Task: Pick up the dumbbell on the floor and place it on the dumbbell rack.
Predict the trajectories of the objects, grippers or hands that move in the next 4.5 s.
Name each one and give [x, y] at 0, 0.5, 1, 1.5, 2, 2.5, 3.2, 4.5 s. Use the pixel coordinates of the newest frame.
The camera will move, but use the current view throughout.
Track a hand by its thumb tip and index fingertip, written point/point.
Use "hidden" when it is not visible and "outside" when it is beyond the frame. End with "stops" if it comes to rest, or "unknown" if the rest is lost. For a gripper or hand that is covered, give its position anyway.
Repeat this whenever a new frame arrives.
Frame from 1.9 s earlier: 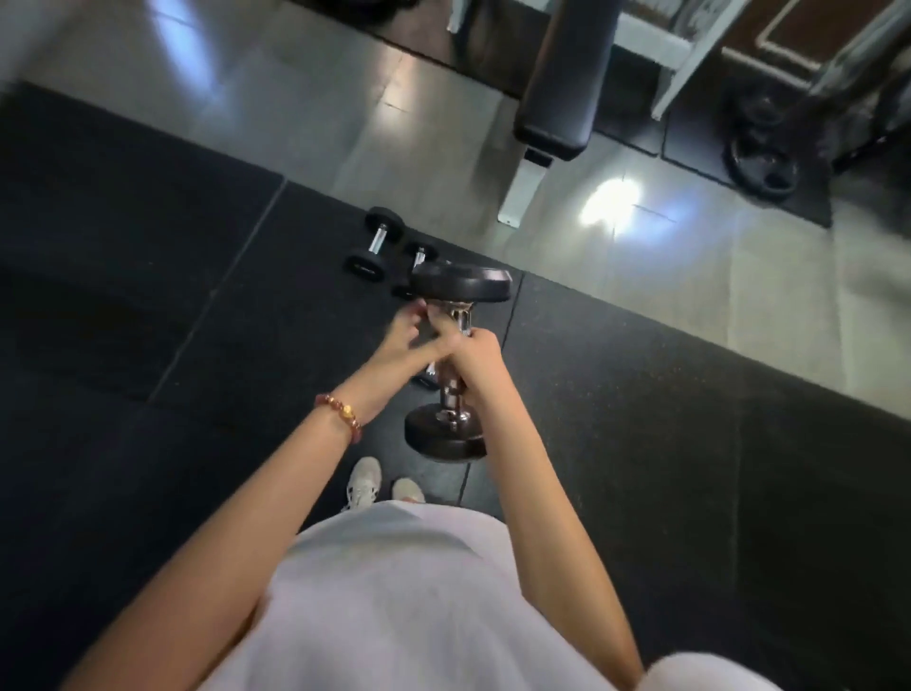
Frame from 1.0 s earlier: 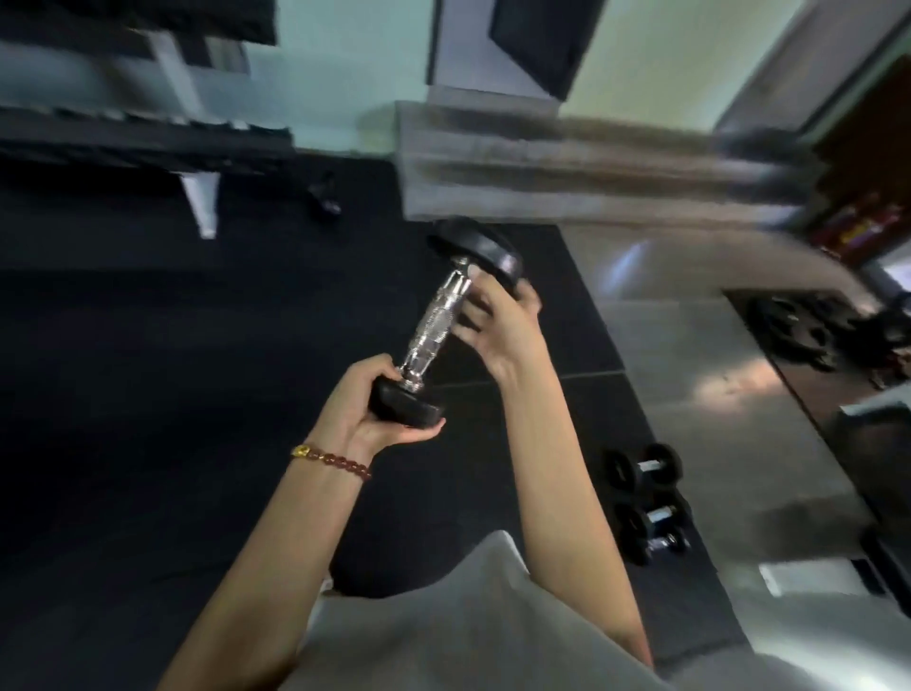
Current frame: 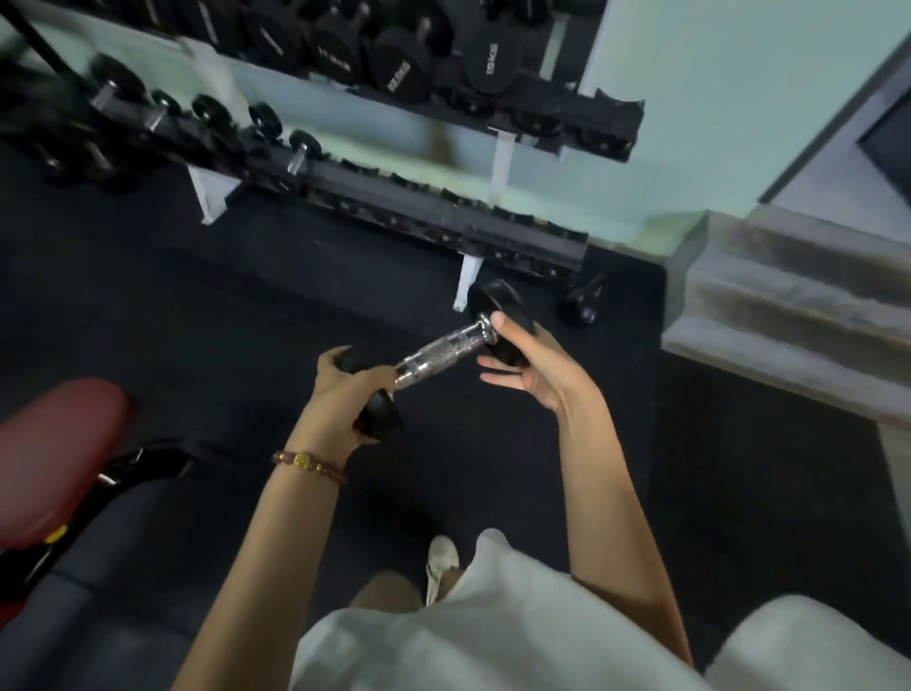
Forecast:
small dumbbell with contoured chrome handle: [438, 356] [295, 160] [274, 85] [289, 84] [303, 134] [337, 166] [344, 165] [345, 176]
left hand: [392, 377]/[358, 345] [252, 164]/[236, 153] [240, 86]/[232, 82] [265, 84]/[262, 99] [287, 148]/[289, 153] [326, 181]/[324, 178] [335, 171]/[332, 173] [334, 184]/[331, 192]
right hand: [485, 318]/[490, 315] [327, 138]/[338, 131] [304, 78]/[316, 70] [308, 71]/[320, 70] [316, 119]/[325, 110] [350, 155]/[353, 149] [359, 155]/[360, 151] [359, 162]/[363, 155]

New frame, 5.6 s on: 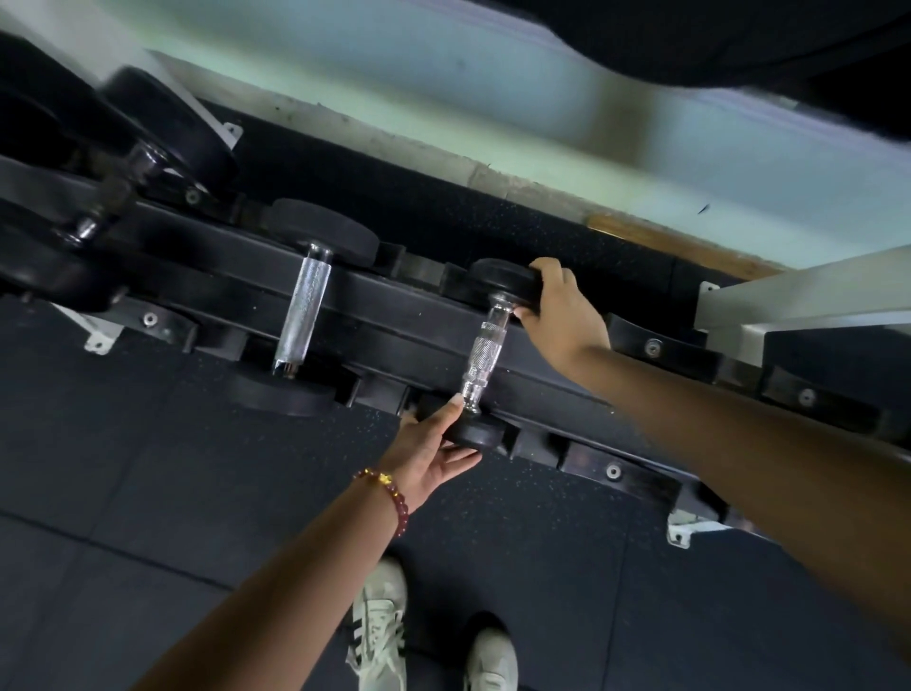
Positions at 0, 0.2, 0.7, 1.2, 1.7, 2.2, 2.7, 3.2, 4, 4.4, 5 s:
left hand: [466, 401]/[456, 409] [467, 404]/[456, 418] [462, 477]/[495, 468] unknown
right hand: [522, 307]/[532, 267] [537, 316]/[549, 272] [646, 440]/[622, 432] unknown

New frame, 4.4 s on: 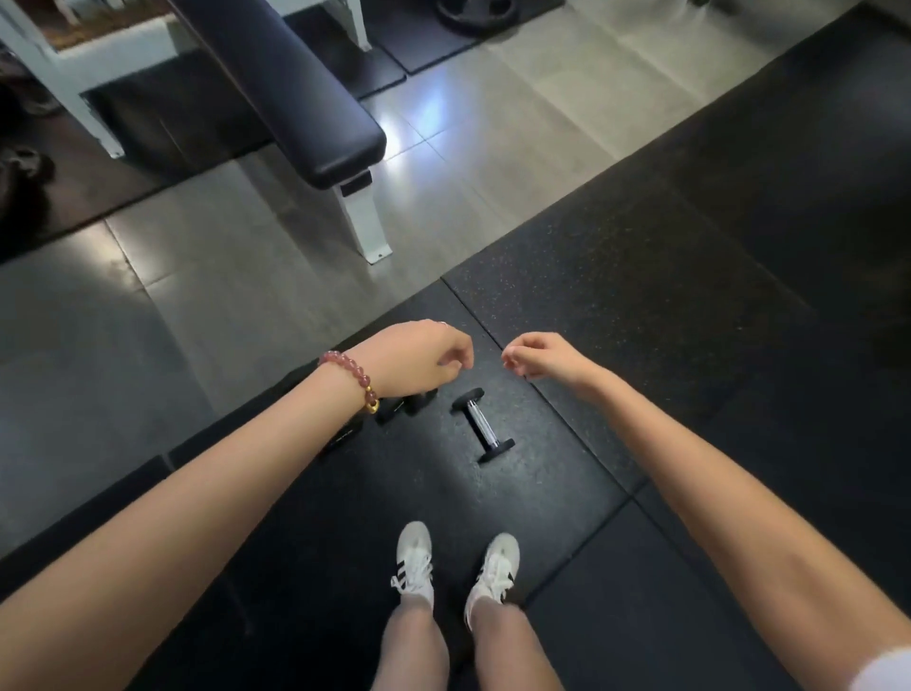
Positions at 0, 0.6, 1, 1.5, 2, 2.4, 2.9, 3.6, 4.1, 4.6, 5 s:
small dumbbell with straight chrome handle: [483, 425] [483, 425] [482, 424] [480, 433] [473, 380] [432, 392] [235, 457] hidden hidden hidden hidden
left hand: [454, 360]/[468, 365] [442, 410]/[448, 408] [447, 432]/[452, 425] [458, 426]/[460, 388] [446, 380]/[441, 350] [381, 395]/[376, 338] [137, 565]/[127, 472] unknown
right hand: [507, 356]/[504, 362] [477, 421]/[485, 409] [475, 426]/[484, 420] [474, 438]/[476, 433] [492, 390]/[494, 363] [469, 414]/[494, 334] [322, 401]/[325, 300] unknown

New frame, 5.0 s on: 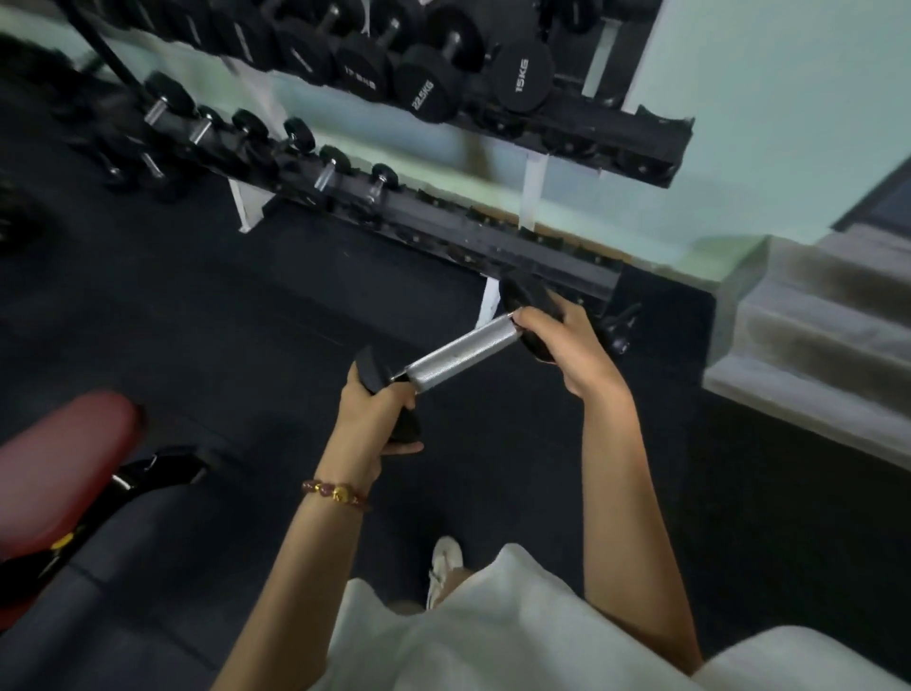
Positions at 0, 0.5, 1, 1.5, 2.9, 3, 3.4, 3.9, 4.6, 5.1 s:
small dumbbell with straight chrome handle: [461, 353] [391, 209] [391, 125] [408, 158] [423, 215] stops
left hand: [410, 394]/[383, 358] [342, 212]/[336, 199] [357, 122]/[349, 127] [387, 157]/[373, 156] [416, 224]/[407, 227] [417, 224]/[406, 227] [415, 218]/[401, 211] [412, 219]/[404, 211] [414, 149]/[419, 150] [452, 98]/[455, 107]
right hand: [514, 314]/[510, 308] [418, 172]/[425, 147] [417, 96]/[420, 89] [426, 136]/[420, 131] [432, 191]/[426, 188] [432, 193]/[427, 189] [440, 205]/[439, 184] [443, 204]/[441, 179] [437, 145]/[433, 144] [485, 85]/[483, 96]

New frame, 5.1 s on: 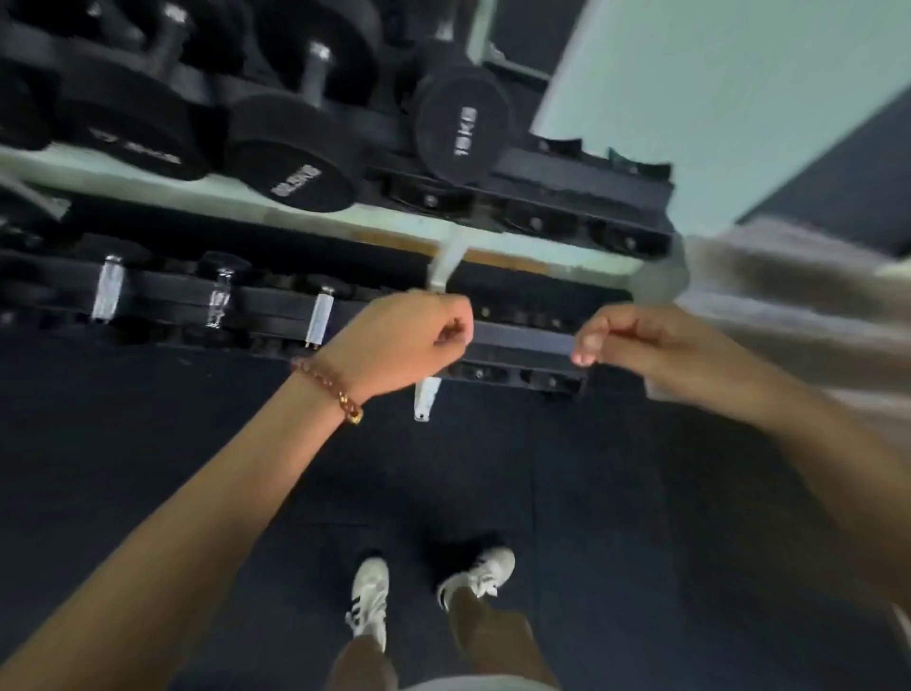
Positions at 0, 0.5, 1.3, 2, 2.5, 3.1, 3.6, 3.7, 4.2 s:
left hand: [481, 339]/[483, 346] outside outside outside outside outside outside outside outside
right hand: [594, 355]/[587, 373] outside unknown

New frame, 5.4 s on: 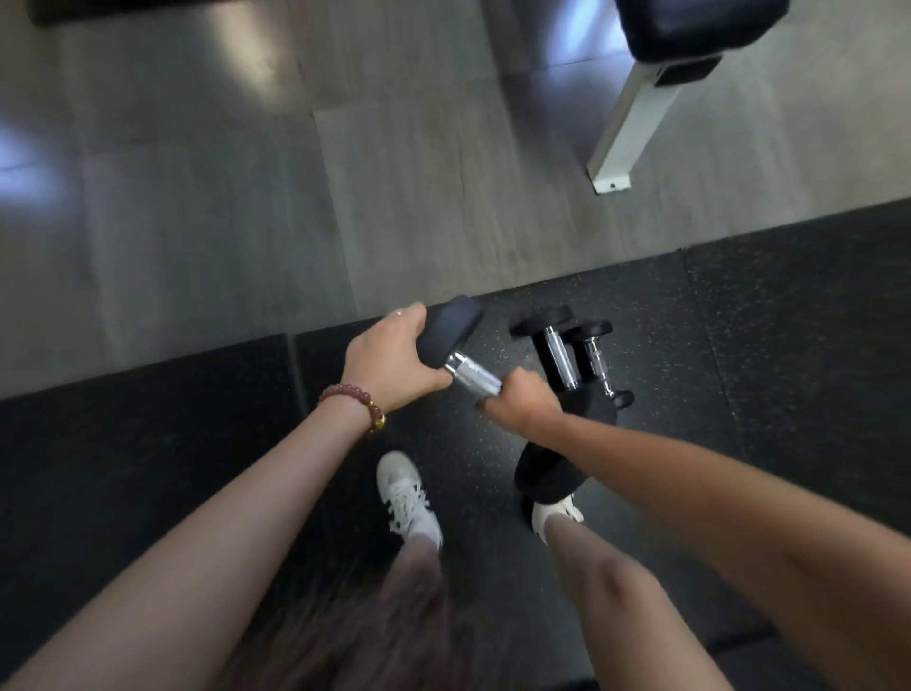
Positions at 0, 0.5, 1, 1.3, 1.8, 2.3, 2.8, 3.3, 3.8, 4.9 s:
larger black 7.5 kg dumbbell: [498, 392] [517, 618] outside outside outside hidden hidden hidden hidden hidden
left hand: [448, 373]/[421, 340] outside/[358, 604] outside outside unknown
right hand: [485, 405]/[497, 404] outside/[539, 675] outside outside outside unknown

